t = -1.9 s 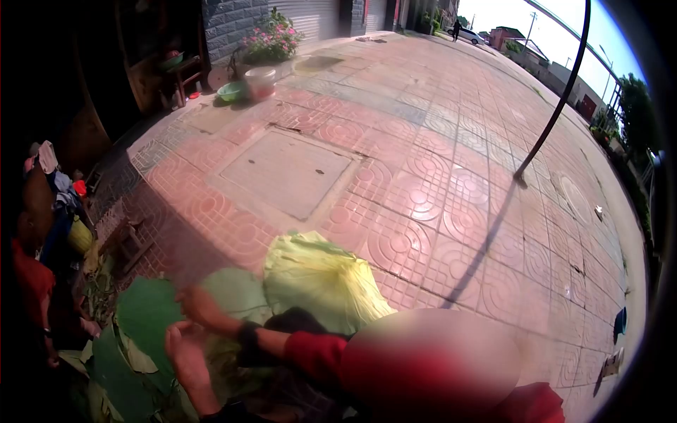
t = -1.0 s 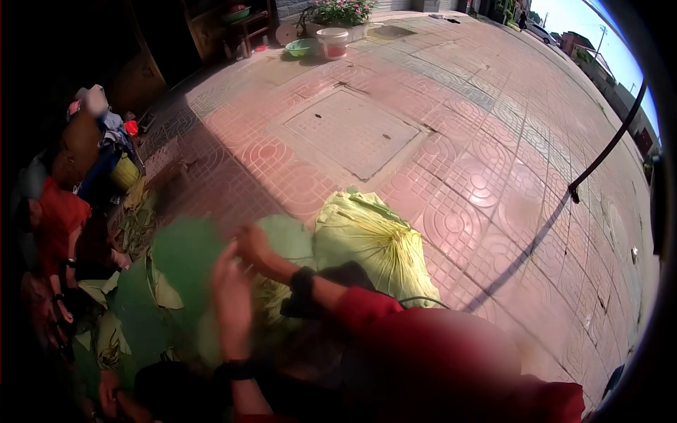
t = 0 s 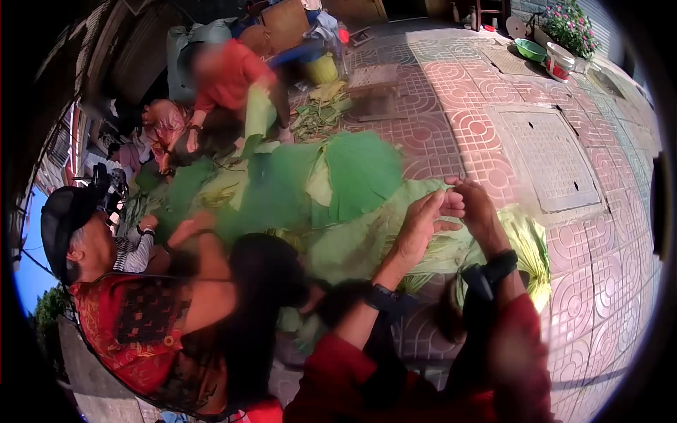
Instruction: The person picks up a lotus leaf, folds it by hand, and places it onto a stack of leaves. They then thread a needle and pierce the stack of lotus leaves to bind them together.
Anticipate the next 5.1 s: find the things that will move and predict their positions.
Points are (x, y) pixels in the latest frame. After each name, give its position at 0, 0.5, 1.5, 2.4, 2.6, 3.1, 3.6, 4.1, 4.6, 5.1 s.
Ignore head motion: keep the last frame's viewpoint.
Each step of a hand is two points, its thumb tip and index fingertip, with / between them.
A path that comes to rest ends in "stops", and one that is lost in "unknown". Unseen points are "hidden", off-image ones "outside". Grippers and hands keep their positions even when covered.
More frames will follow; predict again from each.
needle with thin thread: (450, 186) hidden hidden hidden (440, 207) (434, 204) hidden hidden hidden hidden
left hand: (436, 191)/(458, 197) (447, 205)/(463, 203) (451, 216)/(460, 223) (443, 214)/(449, 220) (437, 214)/(441, 208) (436, 213)/(442, 207) (435, 213)/(437, 215) (418, 213)/(426, 213) (431, 212)/(437, 212) (446, 213)/(449, 215)
right hand: (457, 182)/(449, 181) (454, 186)/(446, 185) (453, 193)/(446, 189) (448, 196)/(440, 195) (448, 202)/(438, 203) (439, 208)/(428, 207) (426, 203)/(414, 204) (414, 207)/(397, 211) (431, 203)/(416, 206) (443, 202)/(427, 207)

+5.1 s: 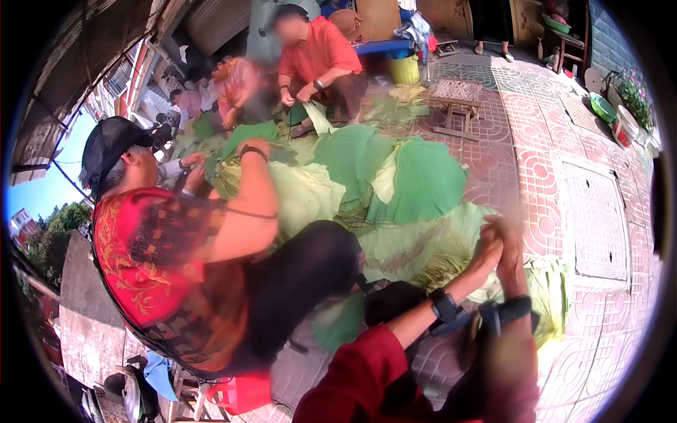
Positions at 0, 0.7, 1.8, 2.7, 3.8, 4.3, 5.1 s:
left hand: (501, 232)/(502, 234) (501, 236)/(501, 234) (506, 233)/(508, 236) (507, 231)/(508, 232) (491, 213)/(492, 222) (495, 220)/(494, 226) (497, 221)/(495, 229)
right hand: (504, 219)/(489, 219) (505, 225)/(489, 226) (505, 225)/(491, 225) (505, 220)/(491, 222) (489, 199)/(475, 203) (492, 206)/(478, 210) (492, 204)/(478, 209)

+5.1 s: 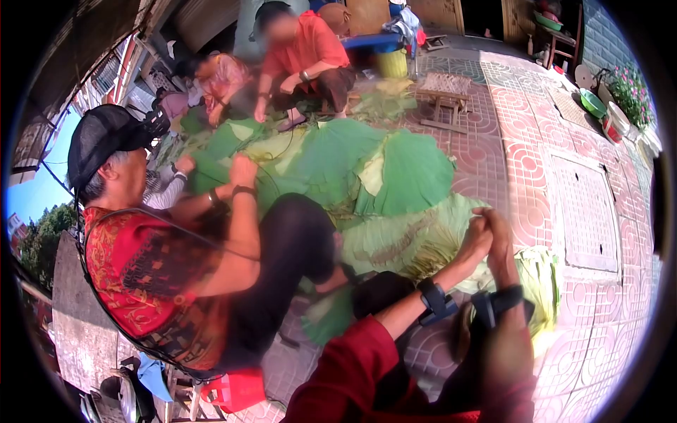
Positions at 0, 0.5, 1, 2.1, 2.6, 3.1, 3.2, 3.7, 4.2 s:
left hand: (495, 224)/(492, 232) (494, 224)/(491, 232) (493, 222)/(489, 231) (490, 231)/(489, 230) (491, 220)/(490, 229) (487, 239)/(488, 230) stops

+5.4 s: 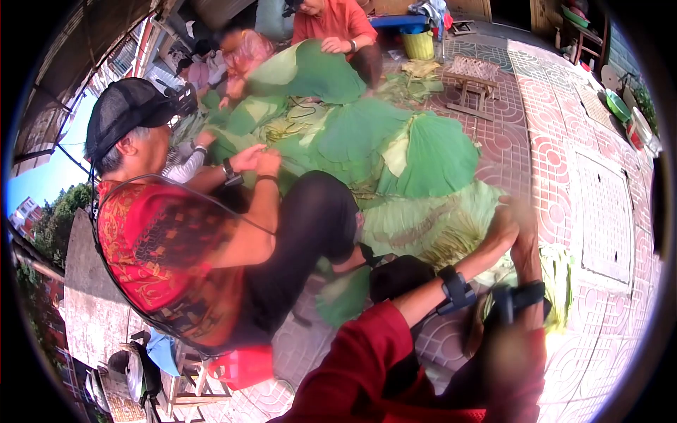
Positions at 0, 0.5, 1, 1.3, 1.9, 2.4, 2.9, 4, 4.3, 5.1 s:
left hand: (516, 212)/(516, 219) (517, 212)/(516, 219) (519, 218)/(517, 221) (517, 215)/(515, 220) (518, 222)/(515, 222) (518, 219)/(515, 224) (519, 219)/(518, 227) (517, 226)/(515, 227) (516, 223)/(514, 225) (519, 214)/(521, 216)

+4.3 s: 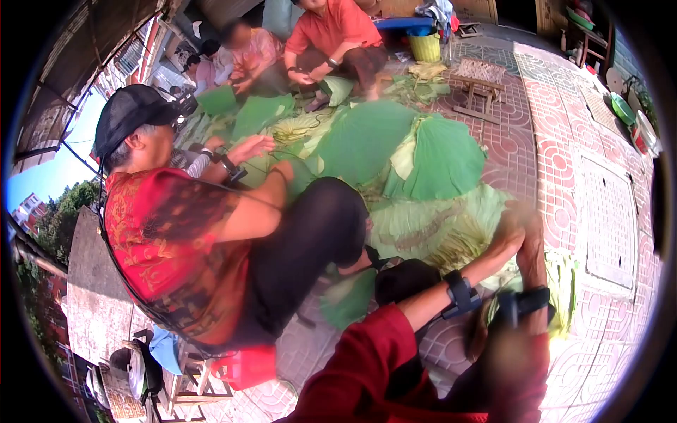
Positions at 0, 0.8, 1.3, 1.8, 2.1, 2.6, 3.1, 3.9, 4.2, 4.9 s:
stack of folded lotus leaves: (556, 289) (556, 289) (556, 289) (556, 289) (556, 289) (556, 289) (556, 289) (556, 289) (556, 289) (569, 331)
needle with thin thread: hidden hidden hidden hidden hidden hidden hidden (518, 199) (518, 199) (496, 187)
left hand: (520, 224)/(518, 227) (522, 215)/(525, 217) (521, 219)/(523, 209) (531, 213)/(531, 208) unknown
right hand: (526, 205)/(510, 206) (527, 205)/(513, 205) (531, 209)/(519, 211) (550, 214)/(538, 216) (545, 207)/(530, 211) (531, 199)/(517, 207) (535, 205)/(521, 212) (510, 198)/(509, 203) (527, 204)/(515, 212) (513, 199)/(499, 211)

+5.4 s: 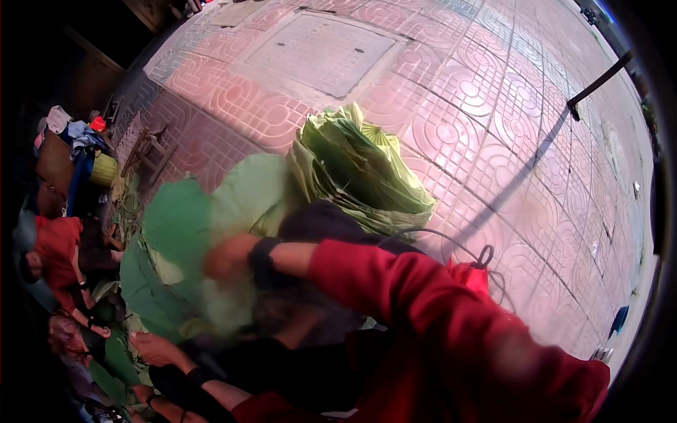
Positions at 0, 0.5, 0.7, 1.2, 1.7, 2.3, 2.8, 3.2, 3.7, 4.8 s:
stack of folded lotus leaves: (358, 171) (351, 170) (340, 160) (349, 174) (337, 186) (337, 186) (337, 186) (321, 190) (326, 190) (330, 194)
needle with thin thread: (203, 275) (219, 288) (217, 276) (227, 286) hidden hidden hidden hidden hidden hidden
left hand: (132, 331)/(139, 333) (142, 343)/(149, 344) (138, 341)/(143, 337) (135, 355)/(139, 350) (196, 292)/(204, 292) (223, 334)/(222, 342) (207, 338)/(214, 347) (205, 337)/(211, 349) (207, 340)/(211, 350) (209, 342)/(213, 351)
right hand: (225, 290)/(223, 281) (239, 293)/(236, 289) (234, 281)/(231, 275) (243, 284)/(242, 282) (203, 313)/(201, 305) (230, 267)/(233, 263) (375, 209)/(368, 203) (357, 196)/(355, 178) (374, 216)/(369, 205) (380, 181)/(376, 179)

